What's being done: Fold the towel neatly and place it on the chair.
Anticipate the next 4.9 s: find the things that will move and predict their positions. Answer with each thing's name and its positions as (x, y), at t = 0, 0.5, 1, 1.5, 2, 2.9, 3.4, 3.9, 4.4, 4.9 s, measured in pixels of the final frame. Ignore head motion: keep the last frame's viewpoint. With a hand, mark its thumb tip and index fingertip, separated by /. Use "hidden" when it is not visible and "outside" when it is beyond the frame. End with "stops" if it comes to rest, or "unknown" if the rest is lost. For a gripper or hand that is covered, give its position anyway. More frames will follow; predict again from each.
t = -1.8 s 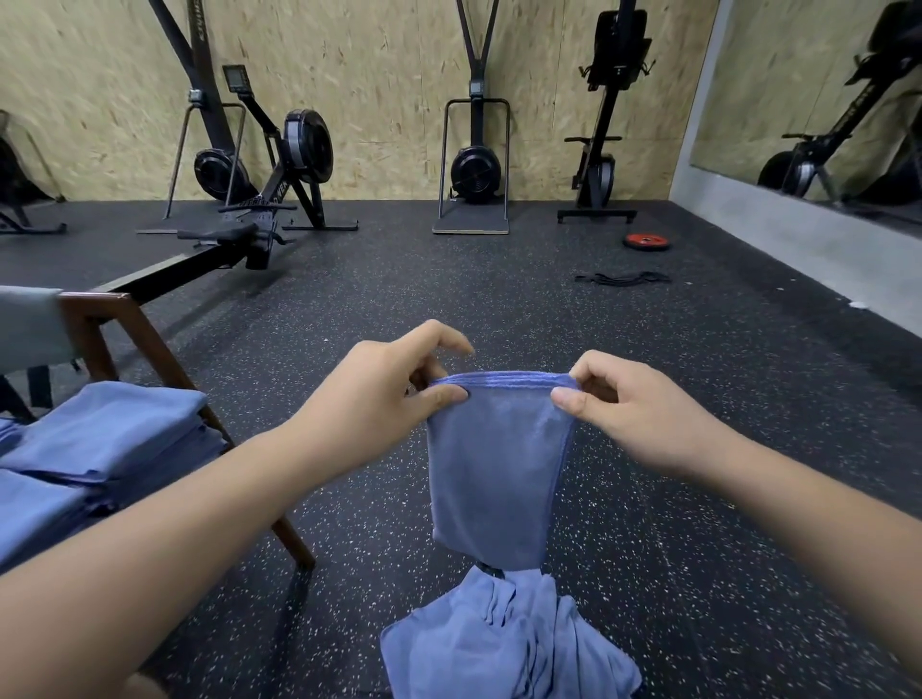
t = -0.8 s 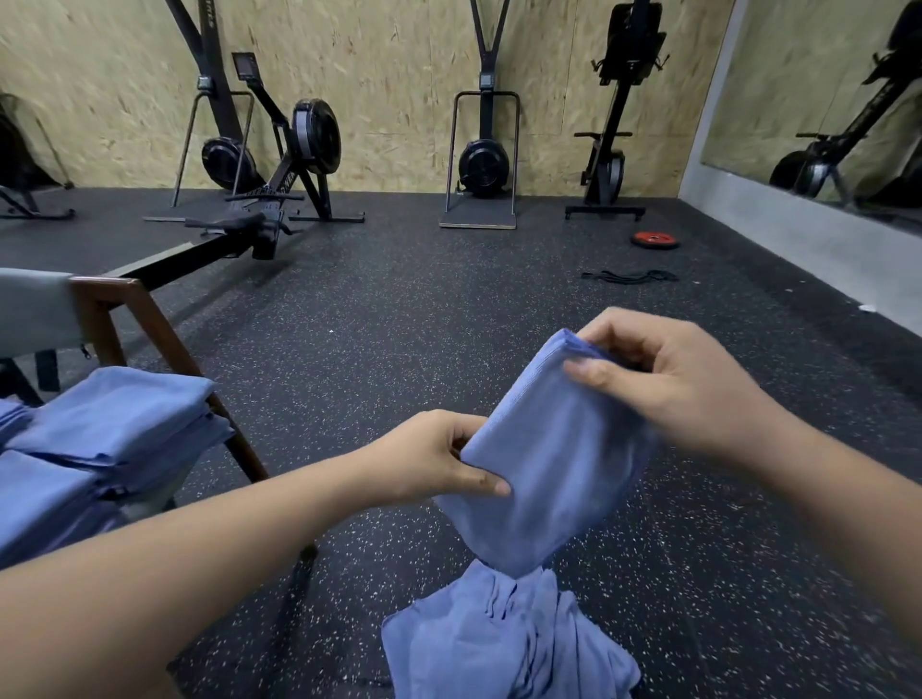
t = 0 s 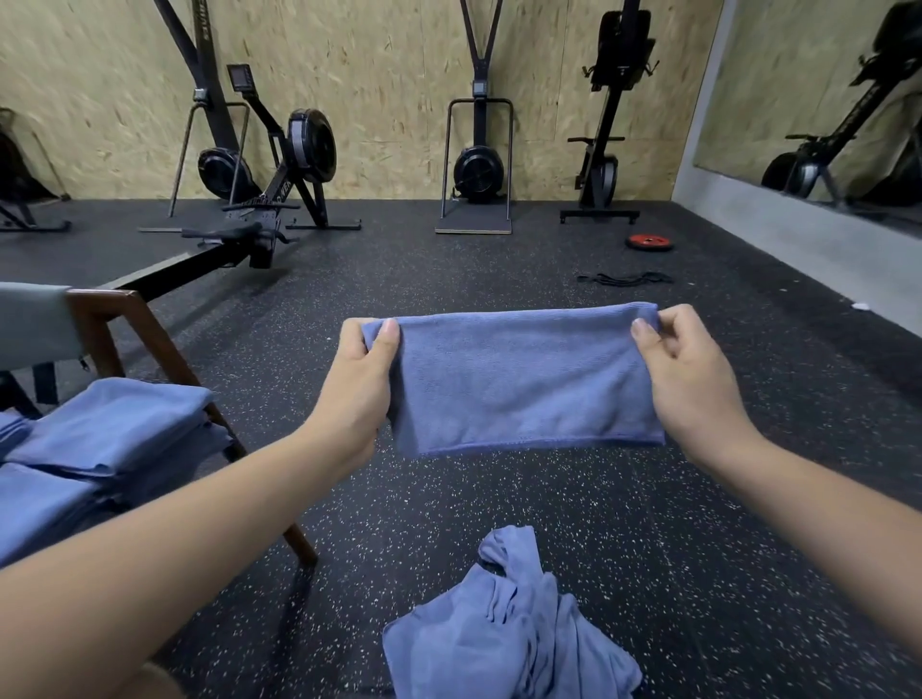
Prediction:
blue towel: (521, 380) (529, 387) (522, 449) (486, 441) (496, 427) (450, 425) (395, 410) (271, 424) (130, 481) (73, 413)
left hand: (388, 317)/(392, 338) (415, 335)/(398, 348) (498, 372)/(482, 391) (489, 400)/(482, 390) (447, 385)/(449, 375) (435, 358)/(420, 348) (370, 345)/(356, 340) (246, 343)/(236, 338) (60, 485)/(54, 458) (23, 383)/outside
right hand: (640, 321)/(644, 342) (645, 316)/(649, 340) (532, 383)/(551, 396) (538, 392)/(517, 388) (550, 426)/(548, 396) (516, 434)/(531, 402) (473, 436)/(479, 394) (326, 407)/(337, 315) (123, 446)/(119, 426) (113, 401)/(127, 395)

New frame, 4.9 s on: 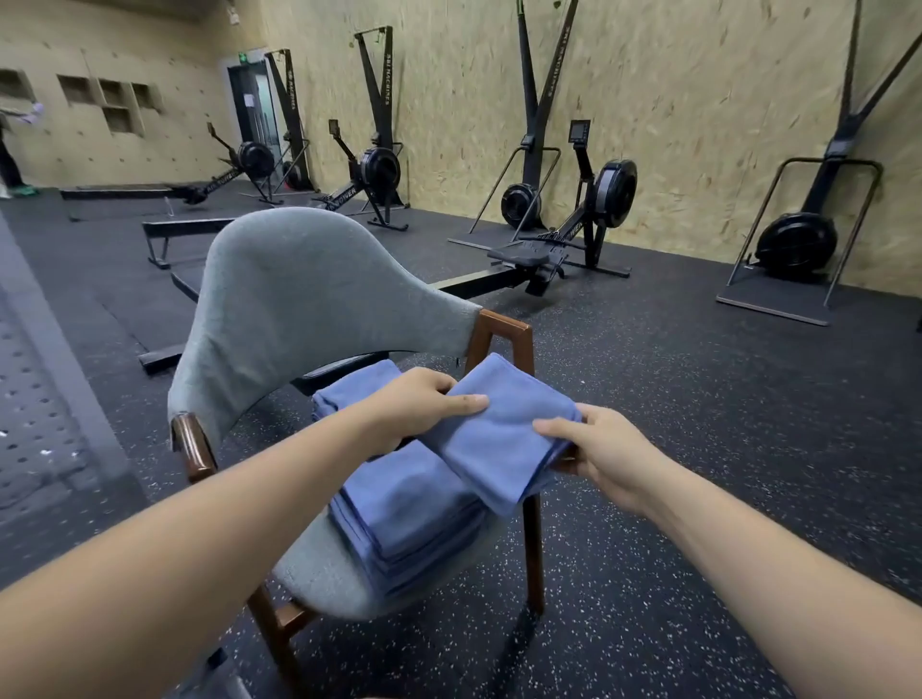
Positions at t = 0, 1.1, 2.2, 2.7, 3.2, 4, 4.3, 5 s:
left hand: (490, 398)/(455, 415) (637, 488)/(629, 485) outside outside outside outside outside outside
right hand: (533, 433)/(533, 427) (686, 528)/(692, 535) outside outside outside outside outside outside

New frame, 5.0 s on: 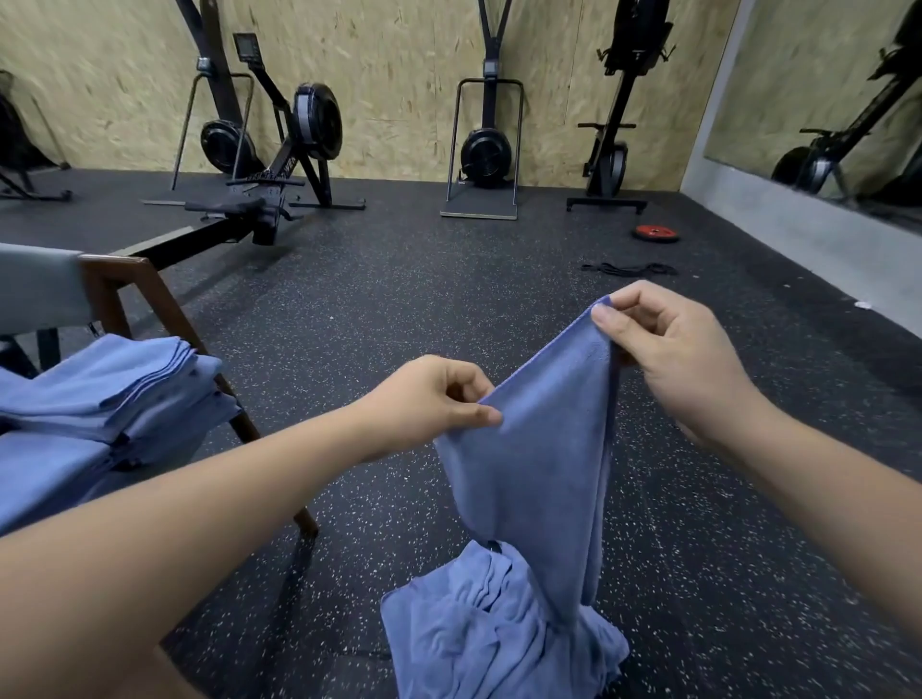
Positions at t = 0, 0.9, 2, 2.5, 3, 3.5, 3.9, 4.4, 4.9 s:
blue towel: (545, 454) (497, 436) (481, 498) (491, 475) (502, 464) (515, 476) (529, 444) (521, 379) (514, 386)
left hand: (497, 419)/(485, 414) (397, 298)/(381, 317) (495, 354)/(498, 350) (466, 333)/(484, 336) (478, 322)/(485, 321) (518, 378)/(510, 363) (479, 410)/(482, 409) (427, 378)/(432, 380) (406, 360)/(405, 363)
right hand: (597, 309)/(592, 321) (625, 304)/(627, 319) (524, 367)/(497, 353) (530, 393)/(537, 380) (551, 359)/(551, 340) (528, 356)/(532, 369) (585, 311)/(585, 322) (622, 283)/(618, 295) (643, 283)/(640, 290)

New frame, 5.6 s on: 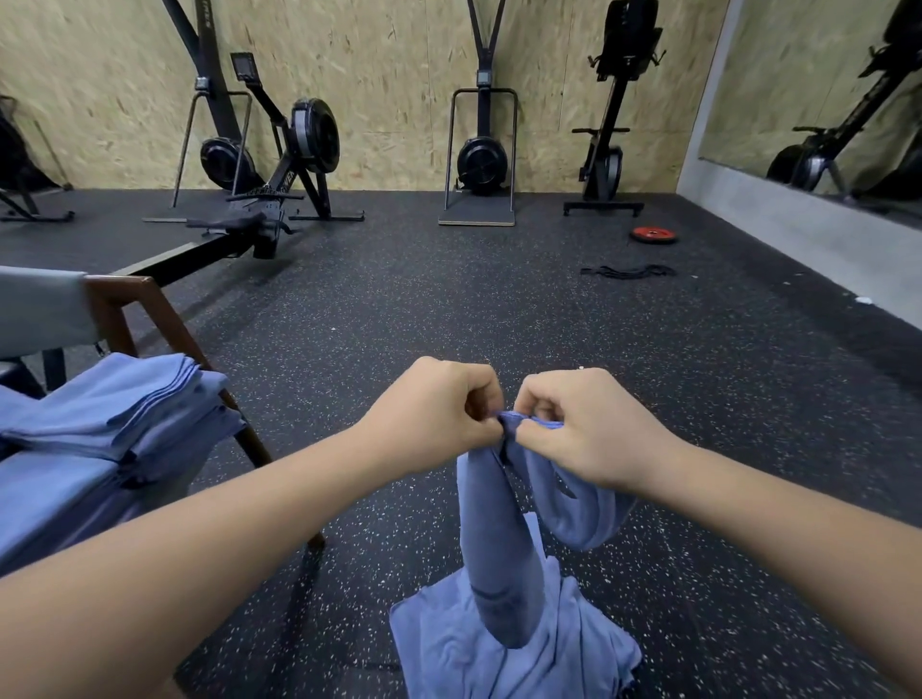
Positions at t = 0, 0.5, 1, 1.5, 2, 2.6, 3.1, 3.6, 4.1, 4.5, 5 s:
blue towel: (526, 504) (516, 419) (519, 418) (533, 428) (547, 433) (537, 431) (541, 423) (546, 421) (550, 413) (538, 418) (487, 530)
left hand: (489, 426)/(487, 418) (409, 395)/(413, 394) (405, 406)/(414, 386) (430, 437)/(469, 414) (458, 462)/(477, 443) (466, 416)/(462, 401) (461, 429)/(470, 400) (441, 440)/(444, 428) (415, 409)/(396, 412) (404, 371)/(405, 377) (414, 415)/(425, 413)
right hand: (518, 426)/(532, 430) (570, 402)/(574, 406) (596, 393)/(601, 398) (607, 380)/(611, 389) (621, 373)/(622, 384) (620, 374)/(622, 383) (619, 376)/(622, 387) (620, 376)/(622, 386) (636, 372)/(634, 382) (623, 392)/(617, 394) (556, 420)/(553, 408)

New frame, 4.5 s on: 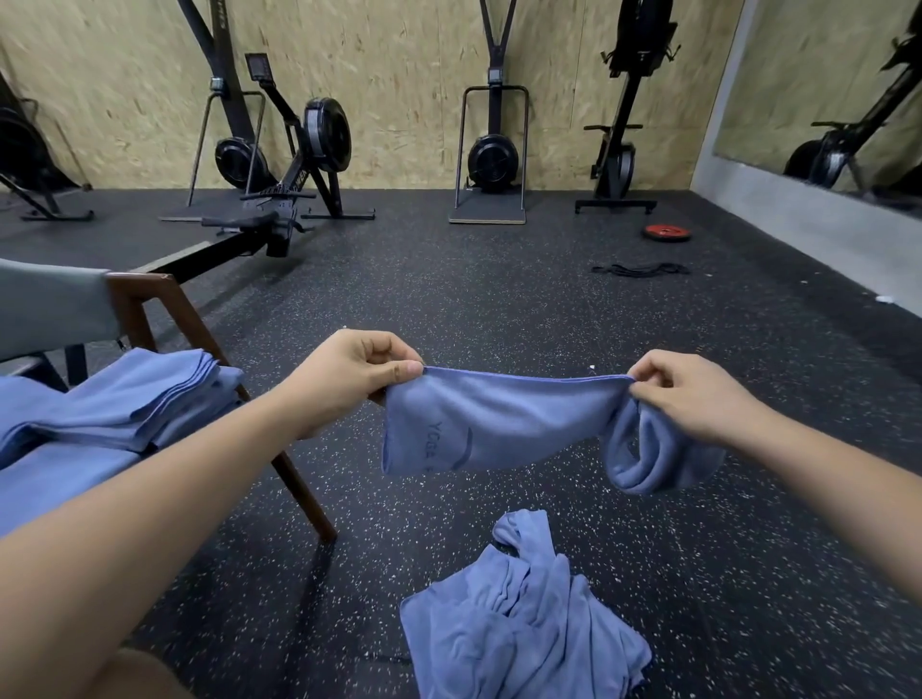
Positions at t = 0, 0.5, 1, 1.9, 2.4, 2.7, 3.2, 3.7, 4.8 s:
blue towel: (550, 415) (498, 525) (521, 498) (526, 481) (553, 478) (530, 465) (511, 457) (485, 505) (554, 369)
left hand: (417, 367)/(418, 373) (427, 411)/(437, 409) (500, 401)/(490, 388) (497, 394)/(503, 370) (527, 420)/(489, 419) (496, 391)/(476, 403) (480, 388)/(477, 366) (525, 429)/(511, 385) (439, 345)/(435, 353)
right hand: (636, 390)/(629, 392) (568, 417)/(565, 405) (522, 416)/(521, 388) (535, 392)/(554, 404) (535, 383)/(548, 375) (554, 377)/(563, 370) (559, 393)/(574, 395) (493, 446)/(516, 443) (658, 303)/(665, 324)

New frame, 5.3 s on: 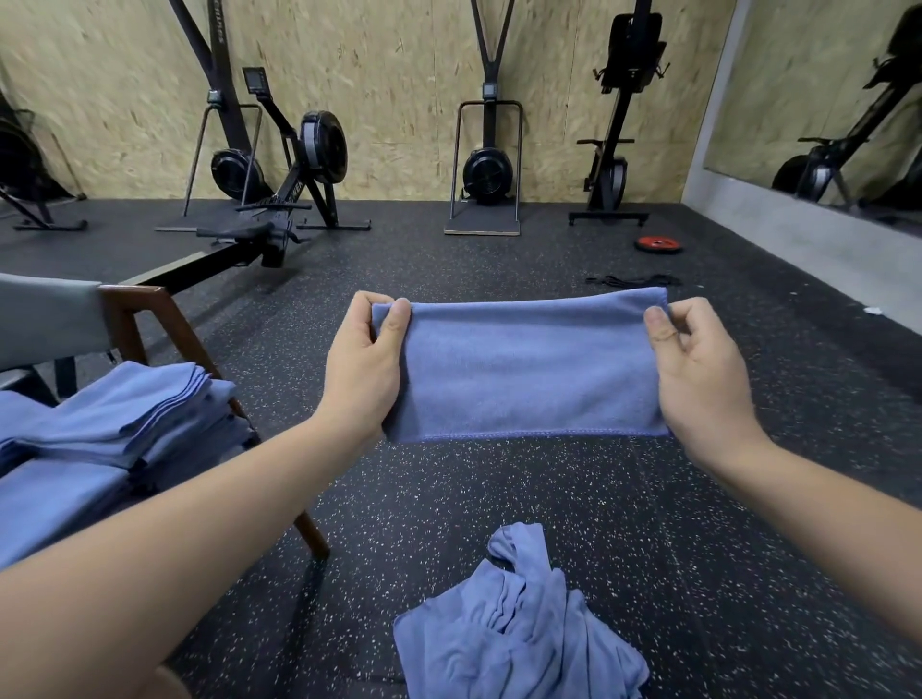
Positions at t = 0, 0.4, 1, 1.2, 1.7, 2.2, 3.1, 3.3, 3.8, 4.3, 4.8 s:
blue towel: (527, 369) (519, 426) (517, 443) (488, 438) (508, 419) (521, 469) (441, 408) (445, 410) (441, 401) (450, 436) (310, 453)
left hand: (401, 302)/(399, 324) (441, 343)/(420, 379) (510, 363)/(504, 388) (530, 393)/(503, 381) (488, 387)/(499, 359) (533, 442)/(516, 410) (432, 347)/(426, 343) (432, 348)/(429, 343) (418, 333)/(411, 331) (435, 378)/(427, 367) (276, 437)/(254, 428)
right hand: (652, 309)/(656, 336) (607, 345)/(615, 369) (522, 386)/(528, 390) (535, 393)/(504, 386) (536, 434)/(536, 368) (523, 445)/(524, 397) (511, 452)/(523, 426) (515, 449)/(511, 406) (545, 422)/(533, 427) (493, 453)/(488, 412) (309, 407)/(307, 384)

